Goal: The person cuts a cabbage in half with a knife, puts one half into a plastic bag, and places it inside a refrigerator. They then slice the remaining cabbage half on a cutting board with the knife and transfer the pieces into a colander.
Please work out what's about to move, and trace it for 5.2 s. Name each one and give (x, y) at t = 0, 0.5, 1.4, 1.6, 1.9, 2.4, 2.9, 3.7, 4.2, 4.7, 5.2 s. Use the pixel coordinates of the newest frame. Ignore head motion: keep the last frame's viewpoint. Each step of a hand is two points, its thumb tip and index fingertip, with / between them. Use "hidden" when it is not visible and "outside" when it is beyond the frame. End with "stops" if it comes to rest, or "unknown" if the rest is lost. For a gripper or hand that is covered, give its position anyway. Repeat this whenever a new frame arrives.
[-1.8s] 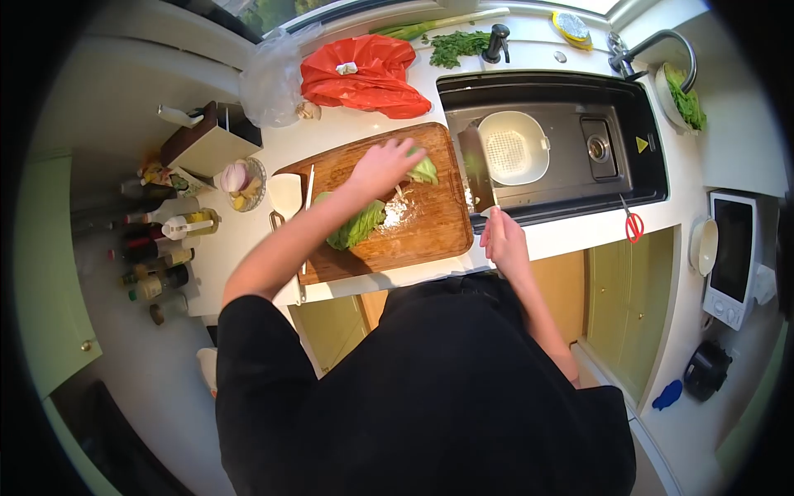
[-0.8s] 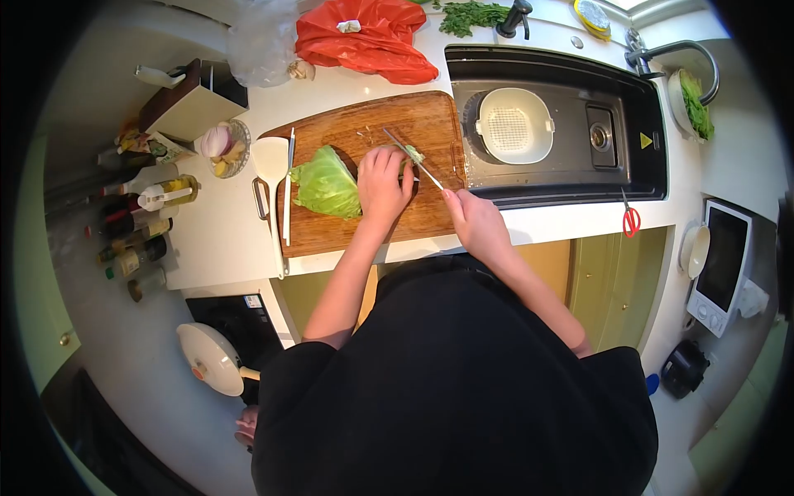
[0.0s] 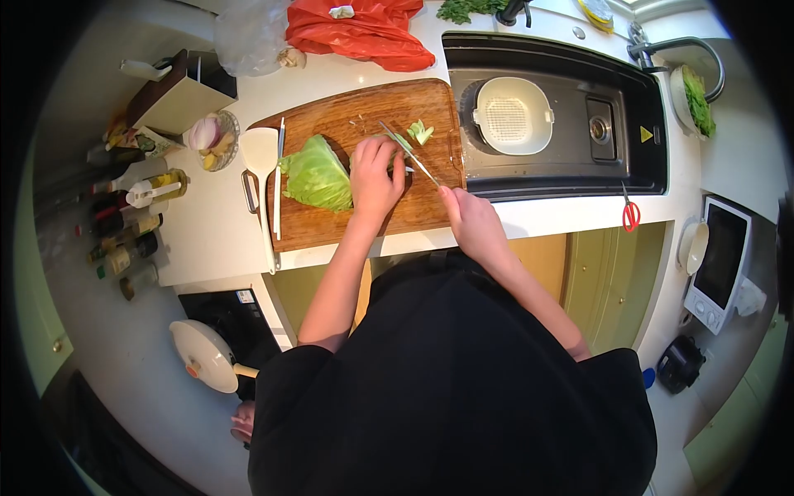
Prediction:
cleaver knife: (412, 156) (411, 151) (402, 154) (401, 148) (402, 146) (398, 150) (394, 153) (390, 151) stops
small cabbage wedge: (391, 157) (390, 157) (385, 159) (385, 158) (385, 151) (383, 146) (377, 150) (372, 151) stops
left hand: (399, 154)/(397, 149) (397, 154)/(394, 149) (394, 157)/(391, 151) (394, 156)/(393, 151) (390, 162)/(388, 153) (389, 167)/(391, 154) (384, 170)/(387, 154) (377, 172)/(380, 161) (379, 172)/(383, 159) (374, 175)/(379, 163) (375, 183)/(380, 164)
right hand: (442, 191)/(453, 208) (441, 188)/(448, 207) (431, 189)/(443, 209) (427, 180)/(433, 196) (433, 183)/(441, 205) (423, 182)/(433, 202) (425, 189)/(436, 211) (421, 184)/(431, 205) (417, 181)/(428, 206) (419, 186)/(431, 211) (415, 184)/(423, 209)

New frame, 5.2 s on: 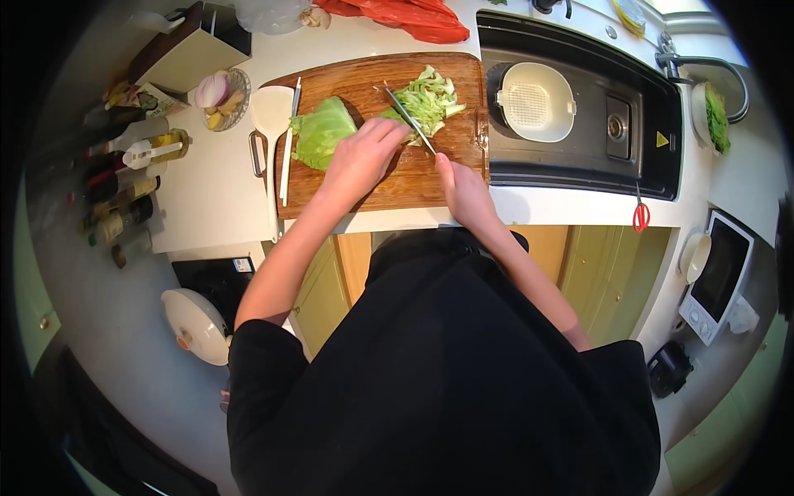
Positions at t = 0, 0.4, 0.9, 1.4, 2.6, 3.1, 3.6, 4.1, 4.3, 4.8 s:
left hand: (398, 152)/(405, 132) (365, 162)/(363, 129) (406, 150)/(409, 135) (407, 149)/(412, 135) (404, 152)/(409, 139) (399, 153)/(404, 138) (397, 155)/(402, 142) stops
right hand: (440, 157)/(444, 184) (442, 156)/(447, 182) (454, 155)/(462, 184) (454, 163)/(465, 191) (448, 165)/(457, 191) (445, 157)/(451, 185) (431, 158)/(437, 179) (440, 162)/(449, 190) (441, 167)/(451, 194) (438, 154)/(441, 183)

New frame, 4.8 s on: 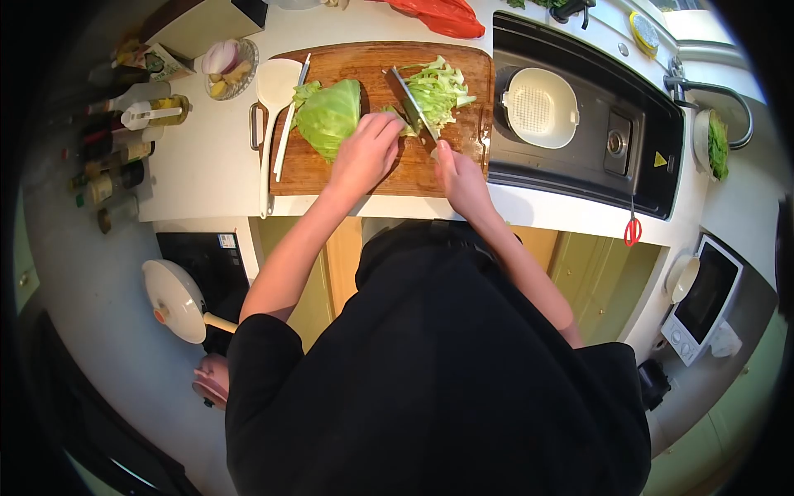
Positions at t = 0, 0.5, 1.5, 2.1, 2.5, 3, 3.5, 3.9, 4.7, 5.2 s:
cleaver knife: (413, 105) (410, 119) (410, 119) (404, 116) (403, 122) (410, 124) (410, 111) (410, 142) (413, 140) (410, 152)
small cabbage wedge: (398, 119) (395, 120) (395, 123) (395, 125) (395, 126) (398, 125) (396, 127) (399, 140) (407, 146) (400, 152)
left hand: (395, 138)/(402, 123) (394, 139)/(398, 126) (400, 140)/(396, 128) (396, 142)/(395, 129) (398, 143)/(396, 129) (399, 146)/(401, 131) (399, 146)/(398, 132) (402, 162)/(411, 148) (408, 167)/(411, 159) (407, 162)/(405, 157)
right hand: (441, 142)/(440, 172) (446, 154)/(454, 187) (444, 152)/(454, 185) (434, 149)/(439, 173) (439, 156)/(451, 184) (447, 157)/(456, 187) (443, 148)/(448, 177) (445, 174)/(456, 195) (449, 174)/(456, 193) (447, 189)/(460, 207)

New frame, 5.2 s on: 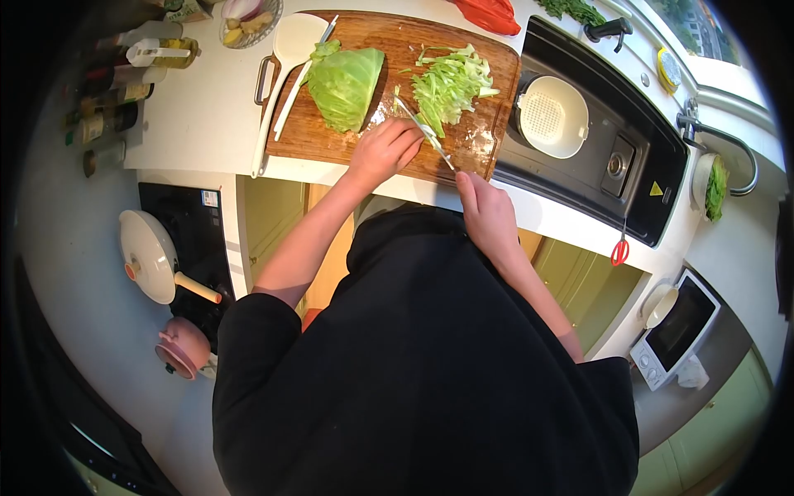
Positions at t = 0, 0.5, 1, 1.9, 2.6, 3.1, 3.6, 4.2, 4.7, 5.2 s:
cleaver knife: (426, 131) (425, 140) (431, 123) (448, 143) (520, 101) (477, 110) (490, 113) (591, 149) (594, 156) (533, 104)
shredded cabbage: (452, 86) (452, 86) (452, 86) (452, 86) (455, 94) (461, 87) (473, 74) (590, 108) (563, 116) (547, 113)
left hand: (418, 142)/(418, 136) (416, 141)/(414, 135) (406, 145)/(415, 135) (445, 182)/(476, 134) (485, 68)/(476, 46) (492, 94)/(480, 61) (503, 81)/(493, 54) (614, 132)/(614, 109) (568, 113)/(569, 96) (445, 127)/(419, 99)
right hand: (457, 175)/(465, 196) (455, 179)/(468, 198) (461, 160)/(464, 190) (466, 184)/(486, 180) (528, 137)/(515, 150) (480, 140)/(479, 151) (489, 133)/(481, 153) (590, 162)/(576, 171) (591, 177)/(580, 188) (543, 141)/(535, 153)

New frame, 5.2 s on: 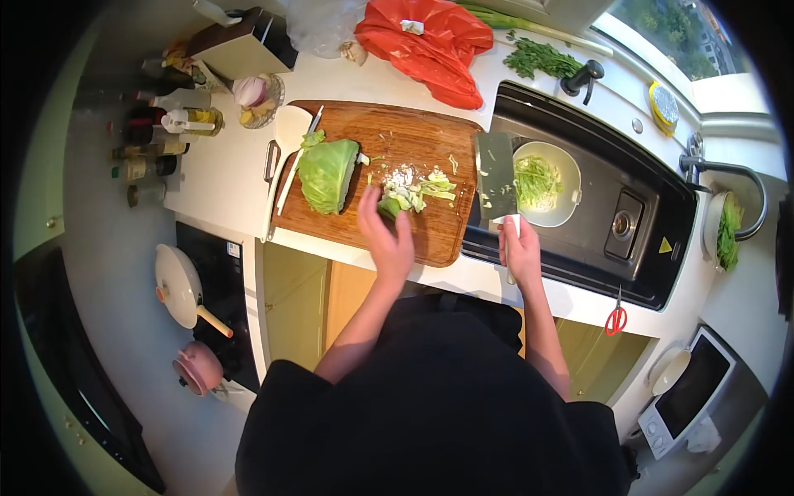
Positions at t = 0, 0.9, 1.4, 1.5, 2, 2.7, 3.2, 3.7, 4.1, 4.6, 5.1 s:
cleaver knife: (496, 180) (505, 214) (563, 220) (569, 218) (557, 186) (437, 172) (375, 189) (384, 172) (386, 176) (439, 183) (435, 186)
large cabbage chunk: (328, 174) (328, 174) (328, 174) (328, 174) (333, 166) (387, 173) (385, 168) (384, 168) (393, 163) (402, 171) (399, 186)
cabbage wedge: hidden hidden hidden hidden hidden hidden hidden hidden (362, 184) (324, 181) (324, 181)
left hand: (401, 214)/(376, 190) (521, 176)/(516, 150) (575, 194)/(576, 180) (563, 197)/(565, 176) (351, 184)/(318, 150) (373, 207)/(373, 172) (371, 205)/(371, 188) (372, 204)/(371, 187) (360, 212)/(351, 188) (385, 187)/(406, 169) (406, 216)/(419, 187)
right hand: (506, 217)/(500, 230) (494, 236)/(490, 245) (560, 233)/(556, 245) (561, 231)/(556, 247) (543, 237)/(545, 240) (446, 231)/(452, 241) (398, 225)/(414, 246) (404, 219)/(411, 210) (407, 212)/(421, 229) (455, 235)/(445, 262) (451, 230)/(452, 251)

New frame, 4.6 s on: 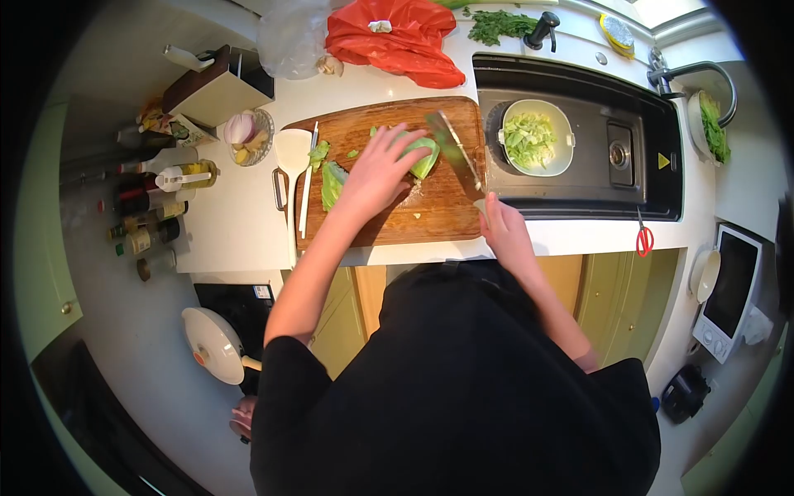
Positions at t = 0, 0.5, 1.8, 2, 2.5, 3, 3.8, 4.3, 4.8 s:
cleaver knife: (457, 154) (452, 160) (442, 165) (441, 169) (441, 167) (436, 164) (435, 165) (453, 156) (446, 188)
large cabbage chunk: (416, 156) (415, 173) stops
left hand: (407, 173)/(425, 148) (433, 196)/(439, 164) (431, 179)/(433, 166) (429, 182)/(432, 169) (431, 181)/(432, 171) (432, 181)/(433, 171) (431, 182)/(428, 175) (419, 189)/(425, 168) (417, 192)/(431, 180)
right hand: (487, 196)/(484, 226) (480, 194)/(485, 215) (471, 200)/(476, 221) (469, 202)/(479, 225) (472, 203)/(477, 224) (464, 196)/(468, 219) (462, 193)/(467, 219) (482, 196)/(483, 223) (469, 220)/(481, 242)

